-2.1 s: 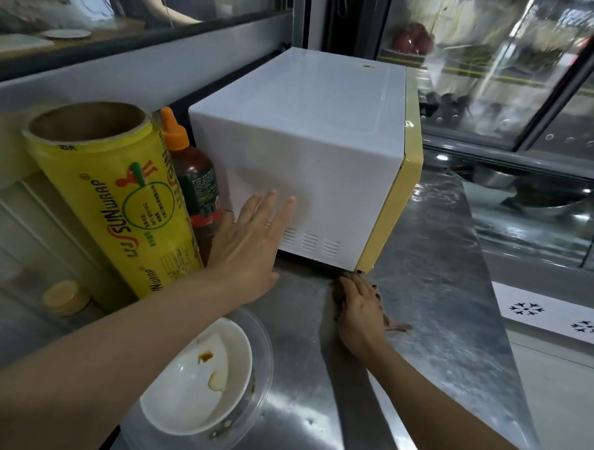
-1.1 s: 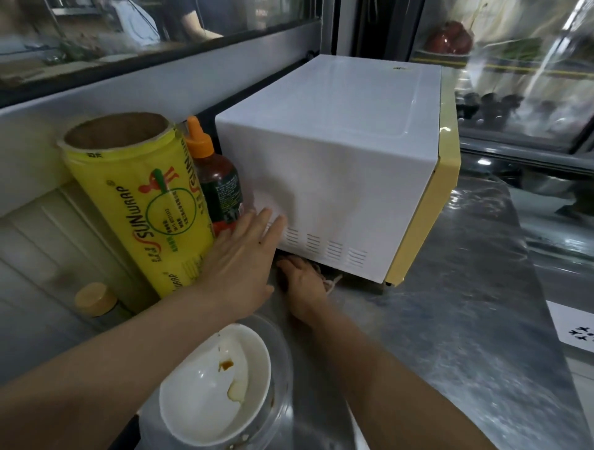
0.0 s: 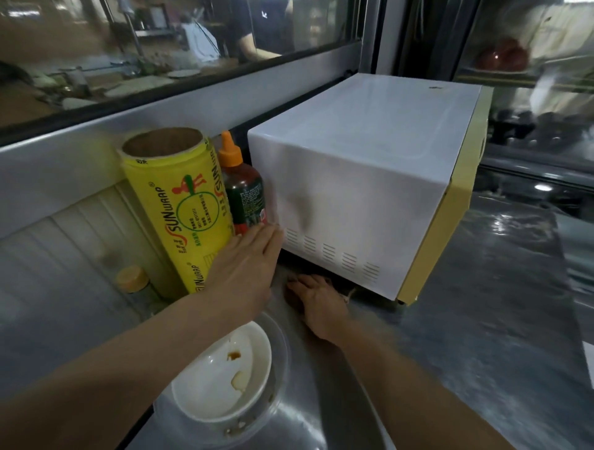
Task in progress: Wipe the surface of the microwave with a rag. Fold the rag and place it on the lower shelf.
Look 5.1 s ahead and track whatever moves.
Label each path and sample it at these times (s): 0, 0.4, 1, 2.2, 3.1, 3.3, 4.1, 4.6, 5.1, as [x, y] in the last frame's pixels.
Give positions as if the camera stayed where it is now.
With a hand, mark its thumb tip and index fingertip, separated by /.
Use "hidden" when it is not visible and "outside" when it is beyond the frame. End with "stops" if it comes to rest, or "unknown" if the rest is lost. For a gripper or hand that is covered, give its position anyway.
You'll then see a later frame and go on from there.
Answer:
brown rag: [295, 297] [358, 338] outside hidden hidden hidden outside outside outside
left hand: [279, 273]/[288, 211] [297, 314]/[294, 239] unknown
right hand: [302, 301]/[288, 275] [369, 340]/[348, 316] outside unknown

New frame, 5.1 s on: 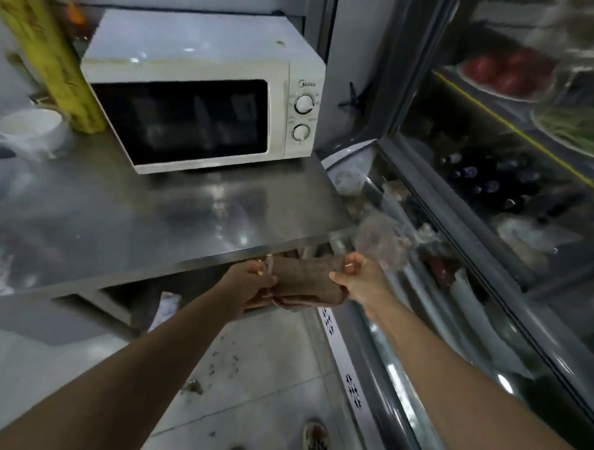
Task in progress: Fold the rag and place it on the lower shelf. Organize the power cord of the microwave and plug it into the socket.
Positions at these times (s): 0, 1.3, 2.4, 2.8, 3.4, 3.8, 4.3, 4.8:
brown rag: [304, 280] [272, 302] [268, 301] [268, 300] [268, 300] [268, 300] hidden hidden
left hand: [276, 281]/[275, 276] [258, 306]/[255, 300] [261, 305]/[252, 297] [259, 311]/[244, 299] [261, 295]/[244, 273] [262, 231]/[244, 201] [297, 133]/[279, 104] [316, 67]/[297, 37]
right hand: [328, 277]/[337, 267] [282, 300]/[282, 290] [272, 308]/[274, 291] [272, 312]/[277, 290] [281, 297]/[286, 263] [289, 239]/[303, 199] [338, 147]/[358, 113] [345, 90]/[359, 61]

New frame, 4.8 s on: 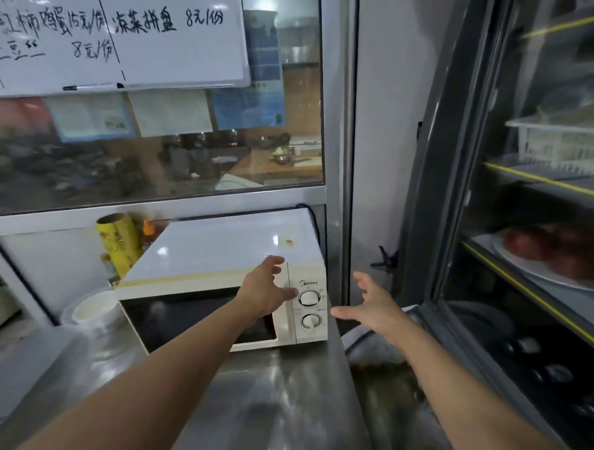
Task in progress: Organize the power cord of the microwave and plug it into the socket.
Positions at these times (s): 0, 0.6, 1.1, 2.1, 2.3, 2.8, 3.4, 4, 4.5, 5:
black microwave power cord: [313, 217] [313, 217] [313, 217] [313, 217] [326, 218] [348, 204] [353, 191] [361, 181] [366, 156] [370, 146]
left hand: [297, 290]/[283, 259] [310, 258]/[305, 231] [324, 228]/[318, 208] [319, 221]/[319, 201] [318, 222]/[319, 201] [327, 222]/[329, 202] [336, 206]/[337, 205] [330, 186]/[330, 185] [352, 159]/[352, 162] [340, 145]/[342, 145]
right hand: [328, 312]/[351, 270] [333, 278]/[357, 248] [340, 255]/[358, 238] [317, 248]/[320, 238] [316, 248]/[319, 238] [339, 237]/[338, 227] [352, 216]/[350, 202] [370, 213]/[365, 215] [369, 179]/[367, 175] [389, 179]/[389, 183]

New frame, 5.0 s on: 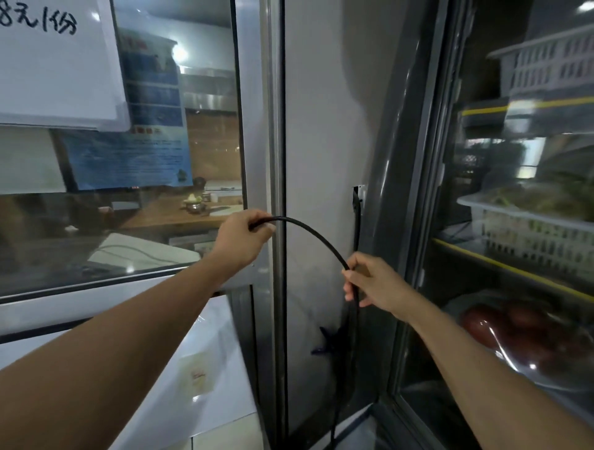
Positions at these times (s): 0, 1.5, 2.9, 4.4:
black microwave power cord: [329, 245] [372, 207] [383, 207] [330, 245]
left hand: [273, 224]/[277, 224] [397, 358]/[383, 324] [299, 264]/[282, 232] [274, 264]/[274, 266]
right hand: [343, 270]/[343, 276] [409, 221]/[409, 243] [413, 230]/[406, 229] [345, 247]/[341, 229]

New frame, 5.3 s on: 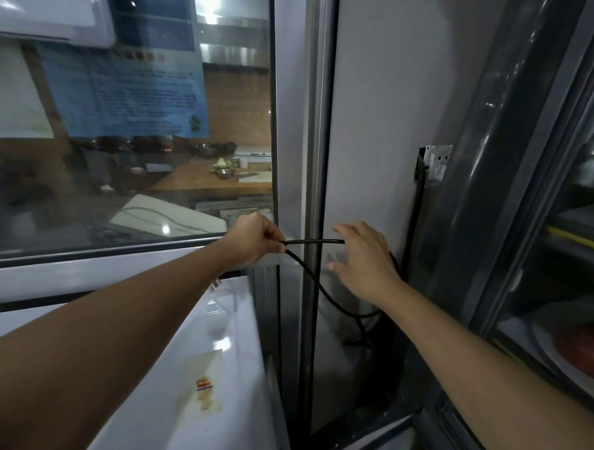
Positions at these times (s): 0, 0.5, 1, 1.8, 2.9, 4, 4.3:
black microwave power cord: [325, 242] [301, 249] [293, 249] [290, 256] [273, 260] [261, 270] [268, 272]
left hand: [284, 247]/[284, 245] [283, 245]/[282, 246] [256, 247]/[255, 237] [239, 256]/[240, 254] [237, 255]/[238, 251] [221, 274]/[225, 264] [215, 271]/[217, 260]
right hand: [328, 259]/[334, 224] [284, 258]/[310, 244] [296, 254]/[300, 265] [294, 266]/[295, 277] [273, 263]/[287, 278] [263, 280]/[274, 295] [271, 289]/[270, 288]

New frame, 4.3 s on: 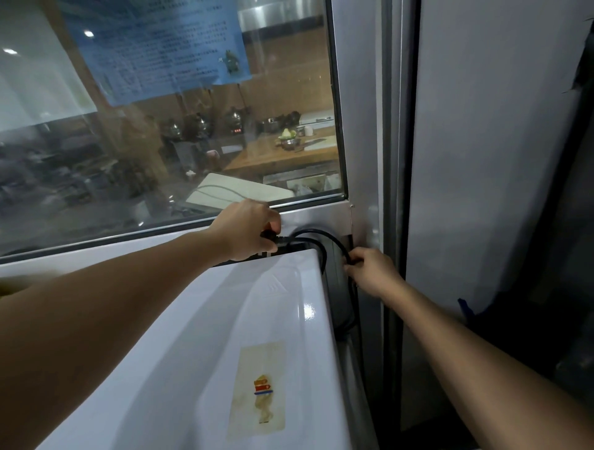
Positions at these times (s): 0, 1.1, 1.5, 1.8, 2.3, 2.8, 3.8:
black microwave power cord: [338, 244] [340, 248] [340, 248] [339, 247] [338, 249] [339, 246] [318, 236]
left hand: [275, 245]/[276, 232] [263, 247]/[264, 234] [263, 245]/[265, 232] [263, 247]/[263, 232] [260, 248]/[261, 234] [259, 253]/[258, 240] [247, 253]/[258, 242]
right hand: [343, 264]/[343, 263] [337, 268]/[349, 270] [341, 273]/[360, 265] [342, 277]/[351, 266] [345, 277]/[348, 269] [347, 266]/[353, 254] [317, 256]/[328, 231]

